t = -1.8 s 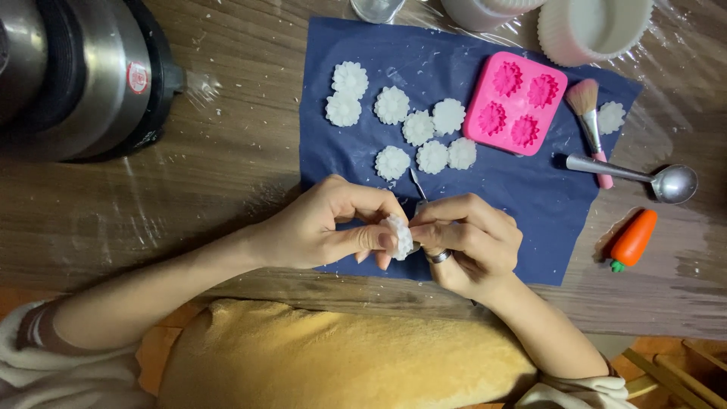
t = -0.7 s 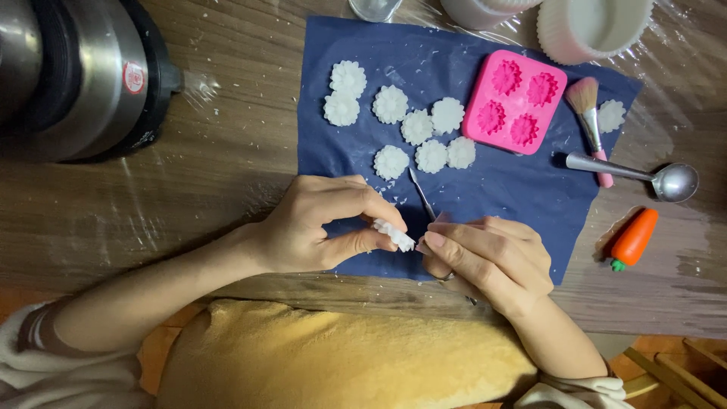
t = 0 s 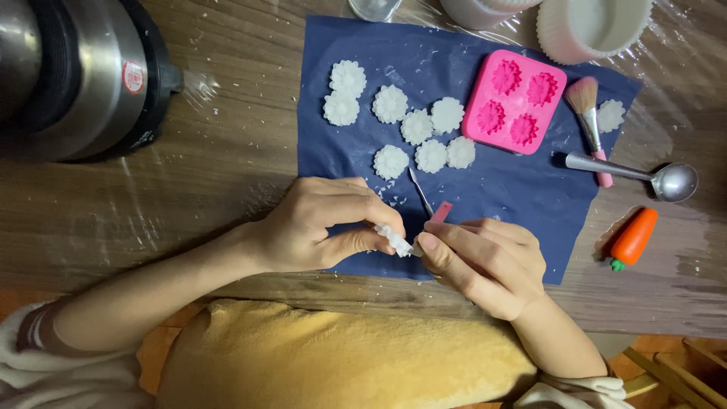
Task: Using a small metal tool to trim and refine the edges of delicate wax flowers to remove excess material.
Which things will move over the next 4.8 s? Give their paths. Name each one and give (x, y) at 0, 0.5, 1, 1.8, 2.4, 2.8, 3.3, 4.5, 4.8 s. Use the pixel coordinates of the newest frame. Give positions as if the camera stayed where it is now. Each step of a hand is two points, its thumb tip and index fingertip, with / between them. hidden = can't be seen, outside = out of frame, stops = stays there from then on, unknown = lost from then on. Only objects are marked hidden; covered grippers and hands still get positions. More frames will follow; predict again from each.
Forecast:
left hand: (404, 247)/(413, 242) (402, 251)/(406, 248) (404, 255)/(403, 250) (402, 247)/(404, 232) (399, 233)/(399, 235) (401, 233)/(400, 237) (400, 232)/(401, 240) (402, 238)/(402, 241) (402, 239)/(402, 244)
right hand: (435, 240)/(420, 235) (435, 261)/(417, 243) (433, 250)/(414, 245) (438, 237)/(416, 237) (427, 223)/(416, 228) (429, 221)/(415, 230) (421, 221)/(408, 235) (426, 221)/(410, 237) (433, 220)/(411, 238)

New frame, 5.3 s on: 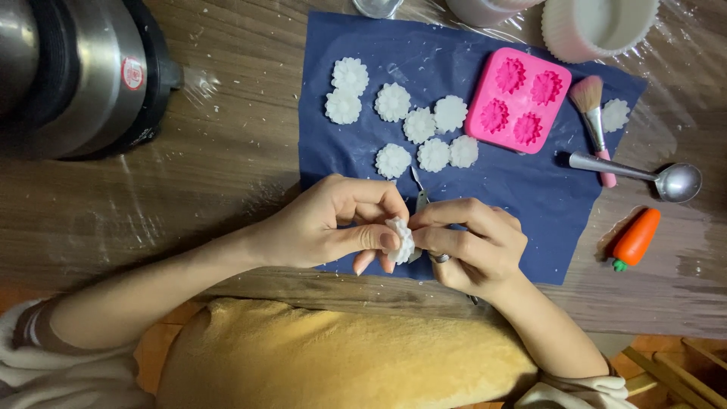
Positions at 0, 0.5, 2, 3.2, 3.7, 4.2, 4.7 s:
small flat metal blade: (418, 226) (414, 224) (434, 224) (425, 225) (419, 224) (433, 228) (426, 230)
left hand: (405, 239)/(406, 246) (404, 234)/(409, 235) (402, 238)/(403, 224) (402, 246)/(406, 237) (402, 254)/(408, 246) (406, 234)/(413, 223) (408, 235)/(401, 247)
right hand: (434, 231)/(413, 245) (430, 227)/(407, 245) (444, 236)/(427, 225) (436, 244)/(418, 236) (440, 252)/(414, 243) (435, 244)/(430, 238) (428, 224)/(423, 225)

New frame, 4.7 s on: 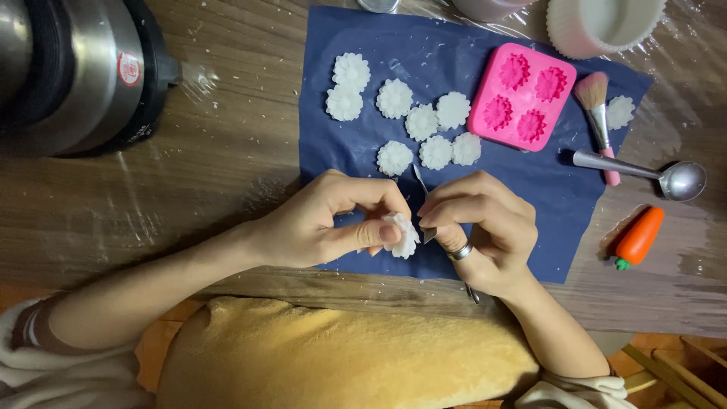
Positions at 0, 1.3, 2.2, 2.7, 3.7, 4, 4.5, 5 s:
white wax flower: (401, 235) (401, 236) (398, 223) (395, 232) (395, 242) (396, 245) (399, 252) (403, 234)
left hand: (411, 234)/(403, 246) (408, 234)/(404, 240) (404, 229)/(403, 223) (403, 238)/(408, 227) (401, 244)/(406, 239) (402, 249)/(405, 241) (404, 256)/(404, 249) (408, 236)/(417, 215)
right hand: (430, 223)/(426, 223) (421, 221)/(412, 233) (435, 217)/(432, 214) (437, 236)/(430, 225) (440, 253)/(418, 239) (440, 261)/(416, 240) (436, 258)/(412, 245) (433, 246)/(423, 234)

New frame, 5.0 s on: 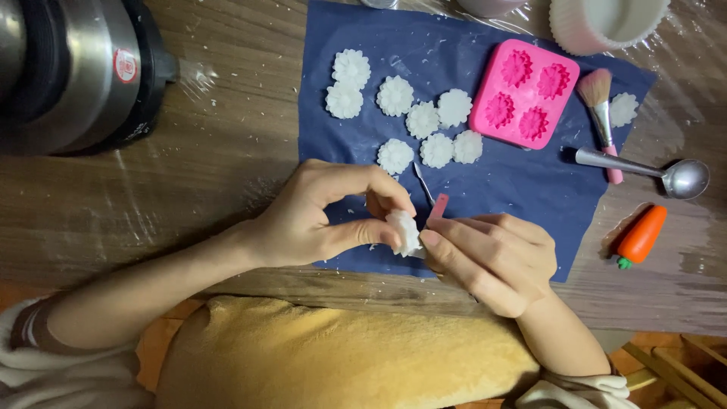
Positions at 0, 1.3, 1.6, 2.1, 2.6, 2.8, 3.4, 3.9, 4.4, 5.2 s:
white wax flower: (403, 233) (403, 230) (404, 230) (403, 233) (400, 223) (402, 226) (401, 235) (401, 238) (401, 242) (401, 248)
small flat metal blade: (432, 225) (423, 231) (433, 221) (421, 233) (434, 232) (445, 210) (442, 226) (441, 225) (438, 233) (429, 231)
left hand: (408, 236)/(417, 214) (405, 231)/(417, 216) (404, 232)/(416, 217) (405, 234)/(414, 219) (403, 227)/(410, 209) (405, 230)/(408, 213) (404, 235)/(411, 224) (405, 239)/(412, 230) (403, 240)/(412, 235) (407, 242)/(418, 241)
right hand: (434, 245)/(423, 233) (426, 221)/(419, 230) (435, 221)/(426, 226) (424, 216)/(413, 235) (436, 239)/(437, 228) (440, 226)/(443, 215) (442, 239)/(434, 230) (444, 244)/(430, 235) (444, 261)/(431, 243) (438, 265)/(423, 245)

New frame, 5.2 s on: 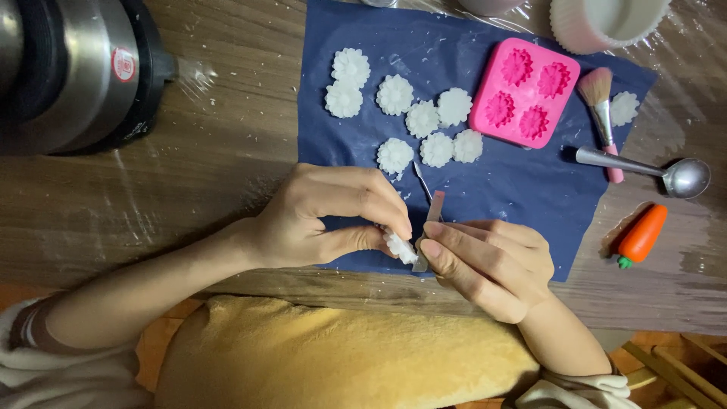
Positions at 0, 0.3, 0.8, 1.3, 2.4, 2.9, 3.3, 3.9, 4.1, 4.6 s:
white wax flower: (401, 248) (400, 249) (401, 251) (403, 231) (404, 245) (402, 245) (403, 243) (397, 229) (399, 232) (398, 237)
small flat metal blade: (429, 231) (428, 230) (424, 227) (445, 218) (422, 240) (420, 243) (419, 244) (446, 213) (442, 218) (441, 224)
left hand: (407, 241)/(418, 241) (407, 243)/(415, 240) (405, 248)/(412, 247) (408, 227)/(420, 225) (407, 238)/(410, 243) (402, 236)/(407, 235) (407, 240)/(412, 234) (403, 237)/(405, 230) (405, 239)/(409, 230) (405, 242)/(409, 237)
right hand: (438, 264)/(423, 245) (439, 267)/(421, 243) (438, 260)/(418, 244) (454, 241)/(442, 225) (426, 227)/(420, 234) (418, 228)/(415, 239) (417, 229)/(415, 241) (450, 229)/(446, 218) (442, 218)/(441, 221) (437, 240)/(439, 228)

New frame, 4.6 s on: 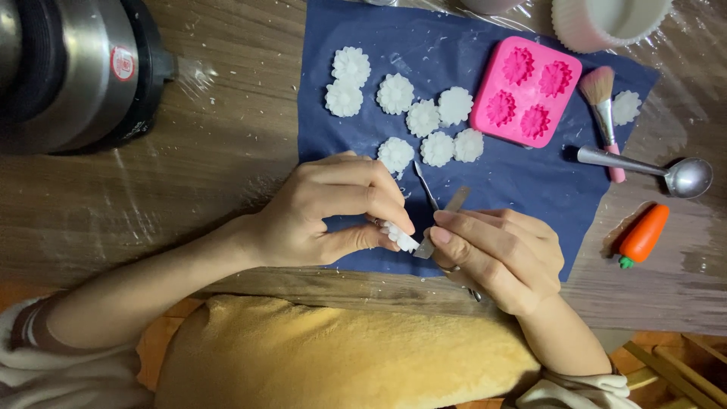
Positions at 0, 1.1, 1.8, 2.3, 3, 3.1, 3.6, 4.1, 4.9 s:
small flat metal blade: (442, 223) (421, 227) (425, 232) (424, 234) (421, 238) (419, 238) (436, 228) (442, 227) (442, 228)
left hand: (406, 241)/(409, 236) (402, 256)/(402, 250) (402, 232)/(404, 241) (401, 231)/(401, 241) (403, 232)/(399, 243) (403, 232)/(402, 241) (399, 226)/(403, 227) (403, 236)/(408, 228) (404, 238)/(405, 228)
right hand: (437, 239)/(440, 227) (431, 250)/(416, 238) (432, 227)/(423, 224) (432, 228)/(423, 226) (434, 230)/(419, 229) (432, 226)/(419, 230) (442, 225)/(437, 222) (438, 230)/(440, 226) (437, 244)/(437, 231)

